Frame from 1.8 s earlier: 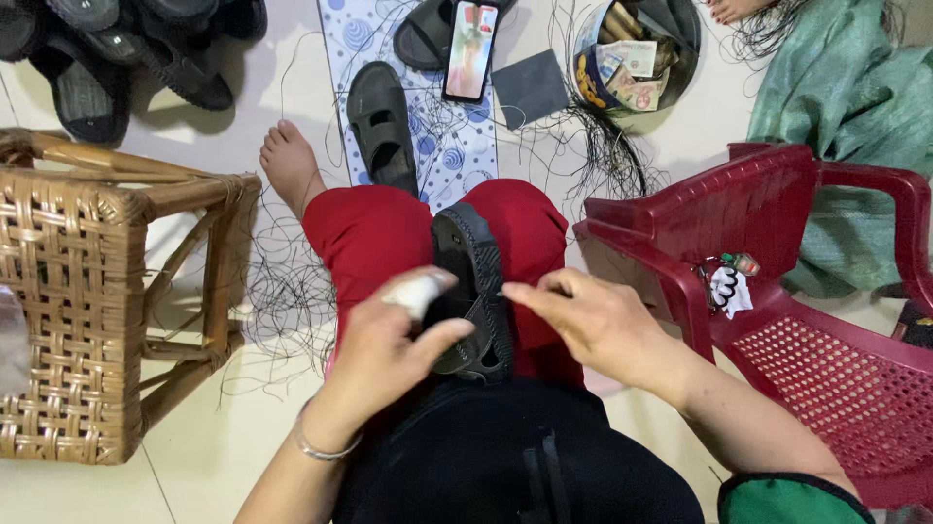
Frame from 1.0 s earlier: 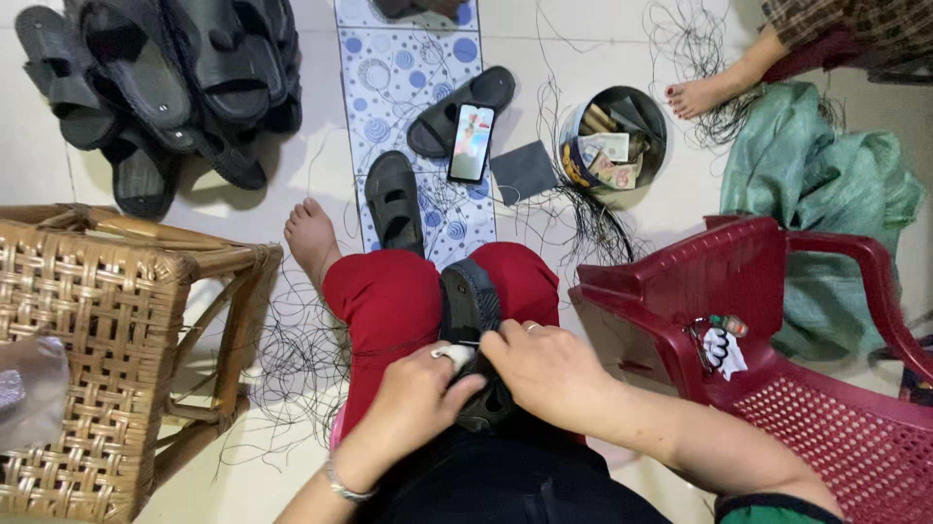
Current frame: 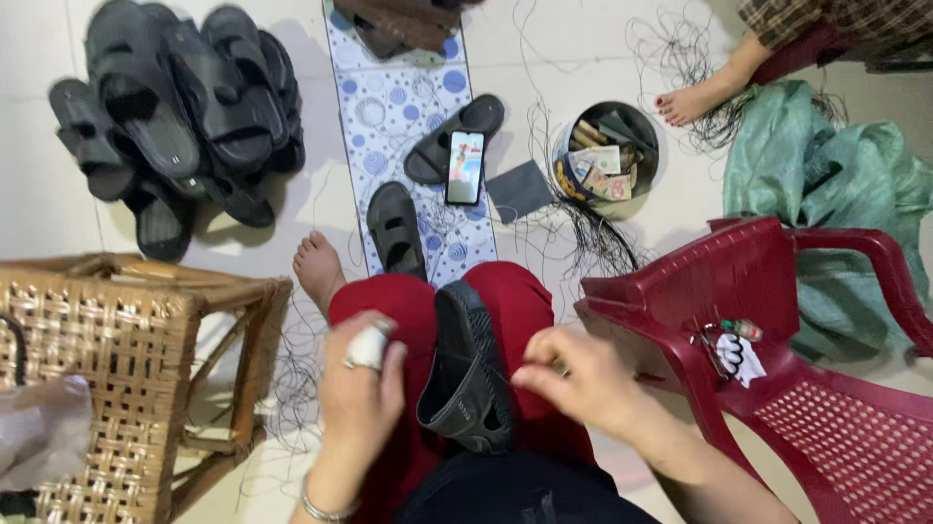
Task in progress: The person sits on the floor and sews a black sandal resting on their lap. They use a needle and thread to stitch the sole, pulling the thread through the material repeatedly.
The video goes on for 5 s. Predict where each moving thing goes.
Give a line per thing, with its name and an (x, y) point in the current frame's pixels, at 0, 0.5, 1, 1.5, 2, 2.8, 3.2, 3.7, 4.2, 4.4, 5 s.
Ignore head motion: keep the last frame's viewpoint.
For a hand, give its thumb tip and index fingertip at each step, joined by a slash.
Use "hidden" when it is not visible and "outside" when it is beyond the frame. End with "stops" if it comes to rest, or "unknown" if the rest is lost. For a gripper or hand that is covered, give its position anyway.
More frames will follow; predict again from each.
black rubber sandal: (468, 367) (479, 370) (463, 372) (463, 372) (463, 372) (460, 347) (461, 348) (454, 338) stops
stitching needle awl: (554, 370) (508, 381) (511, 377) (516, 373) (520, 369) (501, 362) (503, 360) (494, 360) (486, 360) (506, 360) (553, 355)
black sewing thread: hidden hidden hidden hidden hidden (381, 371) (388, 375) (387, 372) (450, 363) (384, 375) (444, 354)
left hand: (401, 347)/(394, 324) (465, 376)/(453, 345) (299, 352)/(290, 339) (440, 354)/(414, 361) (408, 323)/(434, 347) (471, 393)/(457, 361) (479, 397)/(469, 381) (477, 377)/(457, 410) (459, 361)/(454, 366) (466, 369)/(463, 358) (446, 374)/(441, 366)
right hand: (515, 382)/(537, 368) (515, 373)/(507, 359) (794, 257)/(790, 269) (525, 350)/(525, 340) (497, 366)/(500, 388) (529, 369)/(499, 352) (521, 373)/(491, 361) (508, 367)/(495, 360) (497, 367)/(487, 343) (543, 357)/(509, 340) (528, 367)/(525, 379)

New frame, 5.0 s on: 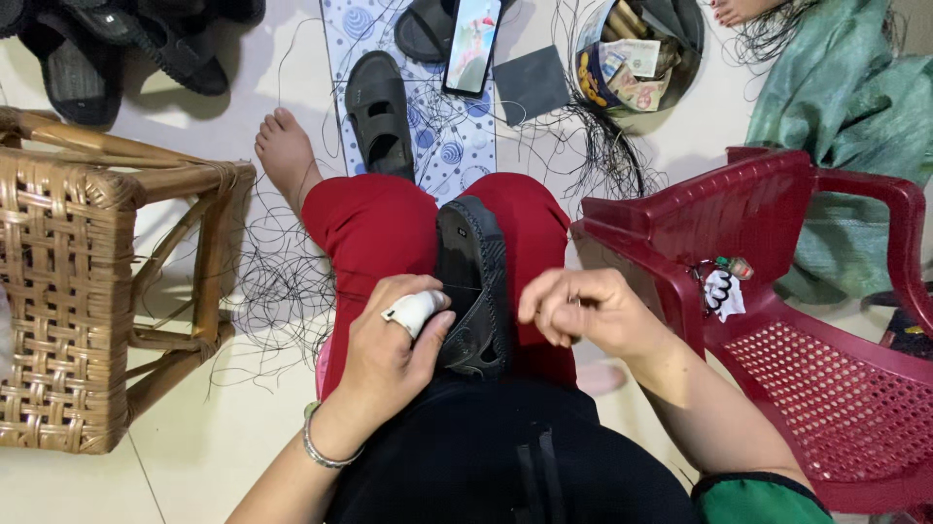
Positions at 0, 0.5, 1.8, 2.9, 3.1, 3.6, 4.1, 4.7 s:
stitching needle awl: (577, 301) (561, 301) (504, 285) (511, 284) (512, 285) (516, 285) (537, 298) (564, 315)
black sewing thread: (449, 288) (501, 305) (387, 298) (386, 291) (382, 296) (376, 297) (439, 315) (511, 295)
left hand: (451, 311)/(446, 302) (476, 311)/(471, 303) (470, 289)/(441, 322) (473, 291)/(447, 325) (476, 290)/(448, 324) (476, 291)/(447, 323) (421, 326)/(375, 358) (386, 180)/(394, 161)
right hand: (548, 313)/(539, 323) (526, 300)/(529, 319) (507, 287)/(515, 294) (510, 274)/(523, 289) (510, 271)/(524, 285) (510, 268)/(520, 282) (809, 215)/(802, 229) (532, 305)/(549, 320)

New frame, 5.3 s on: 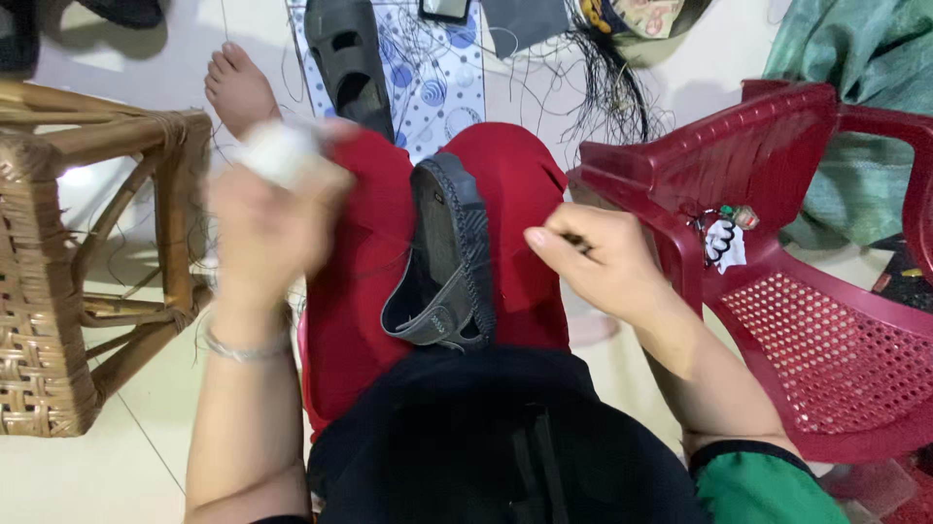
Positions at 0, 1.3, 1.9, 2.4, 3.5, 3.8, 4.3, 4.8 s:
black rubber sandal: (445, 255) (451, 228) (454, 260) (456, 267) (456, 258) (447, 262) stops
stitching needle awl: (574, 240) (453, 250) (478, 255) (471, 253) (515, 286) (527, 296) (872, 133) (562, 283)
black sewing thread: (372, 269) (358, 249) (341, 272) (324, 285) (310, 273) (429, 305) (397, 283) (327, 280)
left hand: (356, 177)/(355, 135) (471, 286)/(444, 322) (458, 288)/(460, 279) (462, 327)/(445, 330) (446, 232)/(420, 257) (406, 237)/(408, 223) (365, 309)/(315, 329) (41, 200)/(105, 168)
right hand: (531, 237)/(550, 257) (511, 266)/(495, 259) (493, 263)/(483, 236) (496, 261)/(479, 230) (513, 261)/(523, 292) (487, 297)/(469, 293) (854, 113)/(861, 98) (512, 285)/(503, 281)

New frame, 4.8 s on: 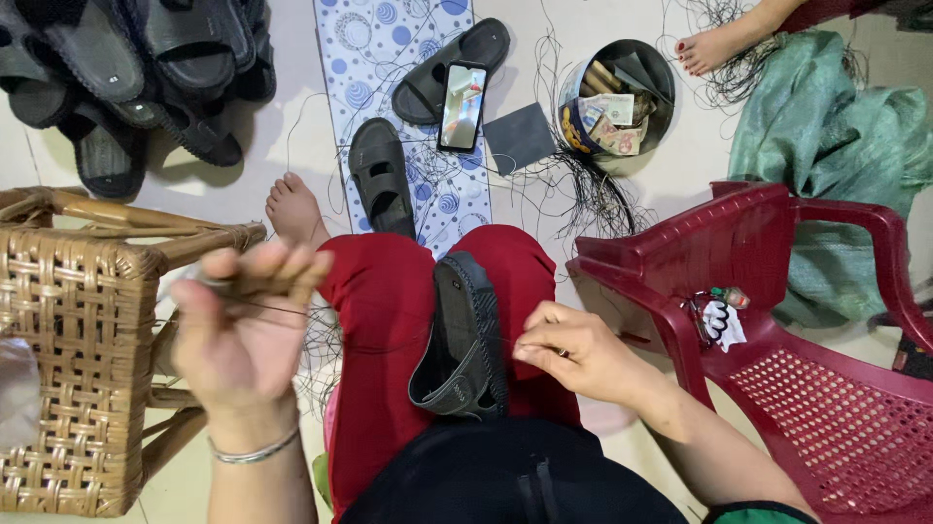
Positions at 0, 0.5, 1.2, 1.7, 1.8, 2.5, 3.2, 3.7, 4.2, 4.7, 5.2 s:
stitching needle awl: (560, 352) (585, 292) (544, 330) (545, 316) stops
black sewing thread: (372, 348) (413, 322) (378, 324) (375, 337) (375, 335) (364, 337) (366, 344) (365, 341) (366, 340) (456, 330) (389, 320)
left hand: (196, 288)/(240, 266) (378, 281)/(378, 255) (234, 311)/(201, 317) (462, 342)/(456, 330) (463, 340)/(457, 330) (461, 336)/(454, 333) (461, 337)/(455, 332) (462, 337)/(455, 330) (463, 337)/(456, 333) (447, 334)/(430, 333) (317, 301)/(300, 312)
right hand: (518, 355)/(510, 353) (557, 273)/(546, 313) (517, 323)/(505, 330) (514, 303)/(502, 310) stops

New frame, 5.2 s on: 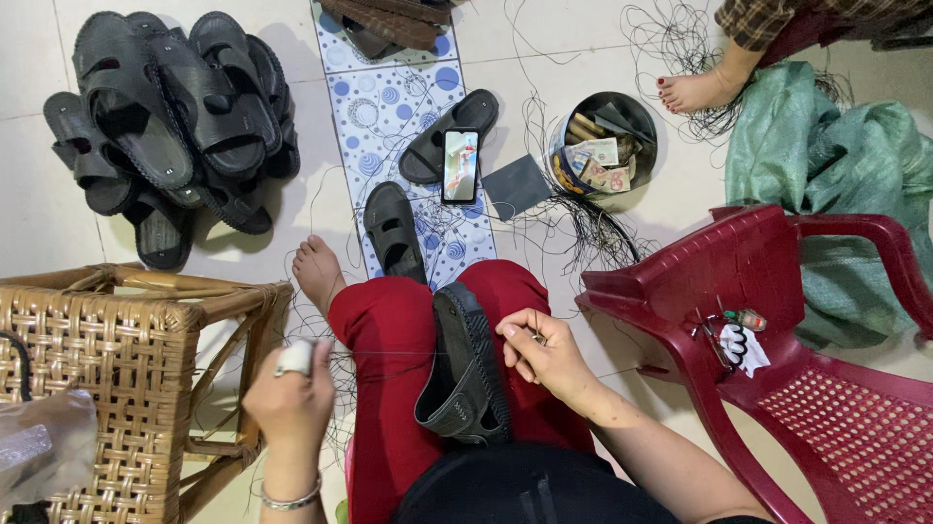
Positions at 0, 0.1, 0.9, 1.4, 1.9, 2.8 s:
stitching needle awl: (535, 336) (535, 336) (540, 342) (493, 357) (474, 349) hidden
black sewing thread: (394, 352) (386, 354) (384, 362) (454, 359) (457, 353) (392, 365)
left hand: (331, 340)/(316, 351) (308, 340)/(296, 350) (290, 345)/(268, 379) (466, 392)/(429, 315) (479, 374)/(448, 295) (478, 394)/(475, 386)
right hand: (506, 328)/(498, 336) (506, 327)/(498, 335) (511, 333)/(503, 336) (519, 364)/(497, 349) (531, 363)/(488, 339) (508, 363)/(473, 327)

